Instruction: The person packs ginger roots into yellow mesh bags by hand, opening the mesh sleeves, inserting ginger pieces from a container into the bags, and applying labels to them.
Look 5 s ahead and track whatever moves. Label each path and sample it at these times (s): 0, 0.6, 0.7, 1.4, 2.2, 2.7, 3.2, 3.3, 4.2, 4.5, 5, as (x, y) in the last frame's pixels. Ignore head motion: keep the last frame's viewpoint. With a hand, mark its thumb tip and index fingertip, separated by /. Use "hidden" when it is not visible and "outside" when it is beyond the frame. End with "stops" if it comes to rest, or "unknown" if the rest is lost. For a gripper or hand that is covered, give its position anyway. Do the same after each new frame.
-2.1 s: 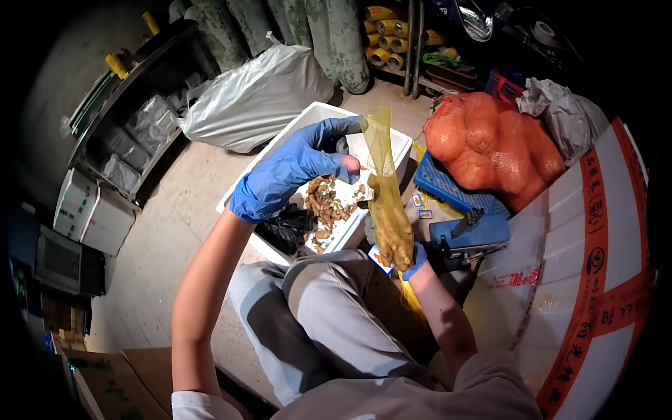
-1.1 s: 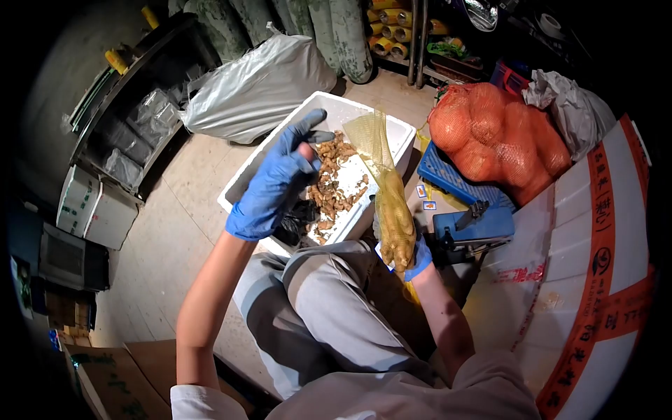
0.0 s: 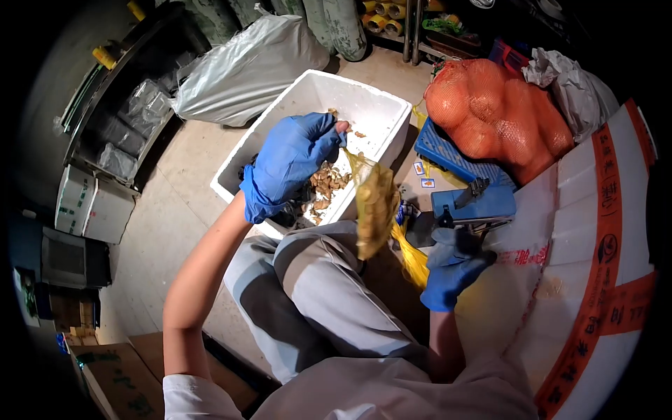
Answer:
yellow mesh bag filled with ginger: (376, 208) (403, 226) (412, 250) (433, 216) (435, 219) (439, 218) (443, 217) (446, 218) (432, 239) (509, 224) hidden
blue bag sealer with lever: (472, 208) (472, 208) (472, 208) (484, 205) (471, 215) (479, 237) (463, 214) stops
left hand: (352, 129)/(329, 149) (407, 199)/(386, 205) (413, 226)/(399, 229) (452, 196)/(447, 197) (441, 199)/(440, 200) (443, 200)/(440, 201) (447, 210)/(443, 208) (444, 221)/(443, 219) (454, 108)/(464, 120) (466, 240)/(465, 194) unknown
right hand: (471, 237)/(438, 231) (430, 229)/(418, 230) (461, 246)/(444, 244) (458, 224)/(458, 210) (386, 238)/(385, 239) (371, 249)/(372, 249) (454, 226)/(453, 211) (467, 222)/(476, 206) (453, 242)/(453, 217) (541, 237)/(536, 214) (589, 250)/(572, 224)

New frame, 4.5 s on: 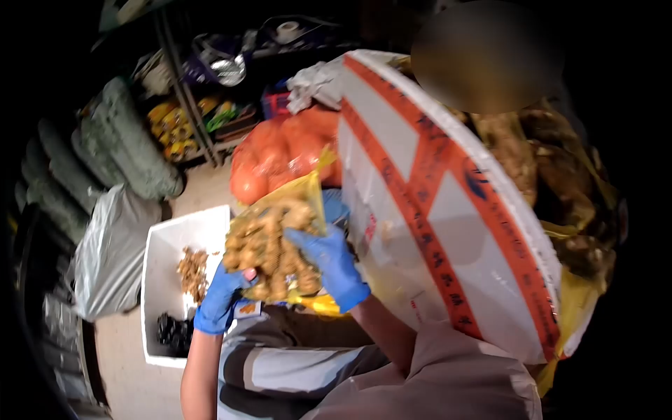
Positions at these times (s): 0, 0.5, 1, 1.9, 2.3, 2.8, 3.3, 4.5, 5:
yellow mesh bag filled with ginger: (275, 244) (348, 74) (618, 175) hidden hidden hidden hidden hidden hidden
empty yellow mesh bag with label: hidden hidden hidden hidden hidden hidden (288, 296) (189, 286) (141, 275)
left hand: (252, 274)/(250, 249) (255, 82)/(290, 82) (629, 177)/(615, 147) (230, 251)/(236, 243) (207, 273)/(211, 265) (200, 274)/(205, 268) (201, 274)/(207, 268) (173, 272)/(178, 271) (147, 285)/(149, 283)
right hand: (292, 233)/(289, 222) (337, 201)/(314, 202) (343, 218)/(327, 211) (303, 236)/(298, 234) (286, 293)/(285, 291) (277, 292)/(280, 288) (275, 280)/(277, 276) (208, 300)/(201, 295) (141, 269)/(145, 271)

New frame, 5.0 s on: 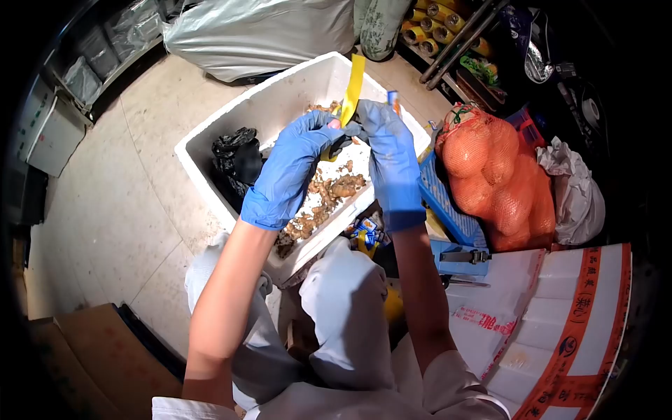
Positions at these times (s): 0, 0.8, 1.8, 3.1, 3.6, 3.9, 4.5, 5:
empty yellow mesh bag with label: (350, 105) (317, 129) (341, 140) (304, 162) (314, 136) (293, 146) (317, 144) (306, 140)
left hand: (340, 126)/(344, 127) (307, 127)/(301, 133) (324, 120)/(333, 122) (309, 130)/(311, 132) (276, 115)/(277, 118) (261, 101)/(263, 108) (295, 139)/(305, 135) (287, 126)/(296, 125)
right hand: (369, 104)/(355, 107) (333, 109)/(323, 111) (349, 111)/(343, 113) (322, 129)/(321, 134) (358, 122)/(344, 115) (306, 136)/(303, 130) (333, 143)/(332, 135) (318, 145)/(313, 139)

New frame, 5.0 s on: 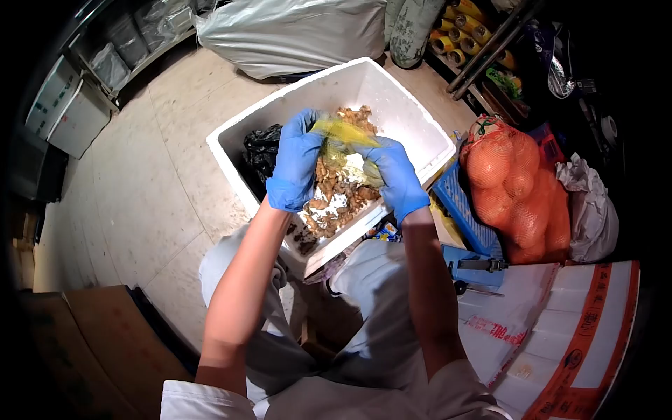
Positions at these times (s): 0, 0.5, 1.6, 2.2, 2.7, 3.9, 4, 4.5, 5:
empty yellow mesh bag with label: (344, 139) (349, 144) (363, 144) (351, 138) (364, 146) (361, 199) (343, 192) (233, 153) (257, 146)
left hand: (329, 124)/(337, 124) (324, 122)/(323, 121) (350, 145)/(356, 124) (331, 142)/(336, 135) (334, 121)/(359, 130) (390, 222)/(393, 201) (362, 201)/(375, 183) (244, 76)/(239, 67) (268, 109)/(271, 110)
right hand: (355, 145)/(350, 138) (360, 145)/(357, 125) (367, 165)/(363, 141) (374, 134)/(369, 122) (388, 130)/(375, 118) (344, 204)/(339, 162) (321, 213)/(315, 175) (275, 254)/(262, 243) (365, 133)/(368, 139)

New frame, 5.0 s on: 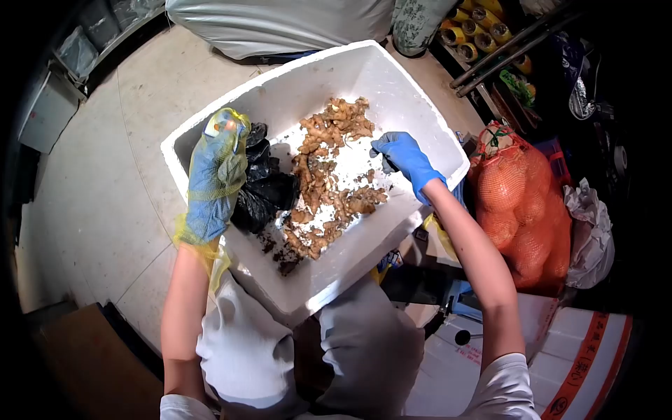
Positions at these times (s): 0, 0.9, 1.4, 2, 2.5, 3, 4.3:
empty yellow mesh bag with label: (215, 184) (242, 176) (244, 175) (245, 171) (256, 171) (253, 165) (199, 157)
large knobby ginger root: (355, 126) (355, 126) (323, 146) (327, 170) (298, 114) (307, 107) hidden
left hand: (230, 122)/(236, 120) (246, 146)/(253, 140) (248, 147)/(254, 140) (264, 140)/(267, 134) (283, 159)/(281, 144) (270, 150)/(275, 136) (254, 73)/(269, 67)
right hand: (371, 146)/(373, 152) (354, 128)/(362, 139) (354, 159)/(357, 151) (376, 205)/(359, 199) (370, 139)/(362, 124) (343, 134)/(334, 129) (383, 132)/(359, 120)

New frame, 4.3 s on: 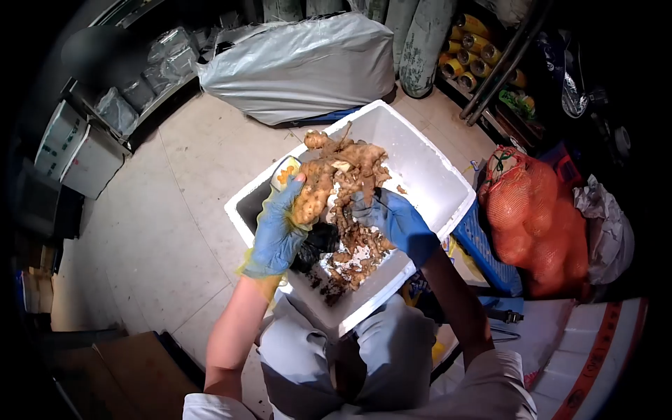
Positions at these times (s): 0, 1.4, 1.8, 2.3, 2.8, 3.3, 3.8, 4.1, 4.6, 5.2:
empty yellow mesh bag with label: (276, 226) (268, 271) (282, 276) (298, 289) (243, 260) (288, 276) (305, 284) (306, 280) (259, 266) (236, 257)
large knobby ginger root: (336, 173) (330, 230) (331, 222) (337, 222) (288, 193) (332, 214) (339, 212) (342, 214) (321, 251) (311, 234)
left hand: (300, 181)/(306, 171) (303, 233)/(289, 207) (315, 237)/(300, 211) (318, 249)/(303, 229) (253, 211)/(242, 192) (310, 233)/(299, 214) (321, 245)/(314, 227) (322, 237)/(322, 217) (306, 243)/(310, 224) (275, 229)/(274, 207)
right hand: (380, 196)/(365, 190) (394, 210)/(396, 189) (358, 228)/(364, 212) (351, 231)/(362, 224) (378, 208)/(382, 192) (351, 217)/(362, 207) (348, 225)/(359, 220) (356, 217)/(364, 203) (349, 254)/(346, 245) (383, 215)/(375, 203)

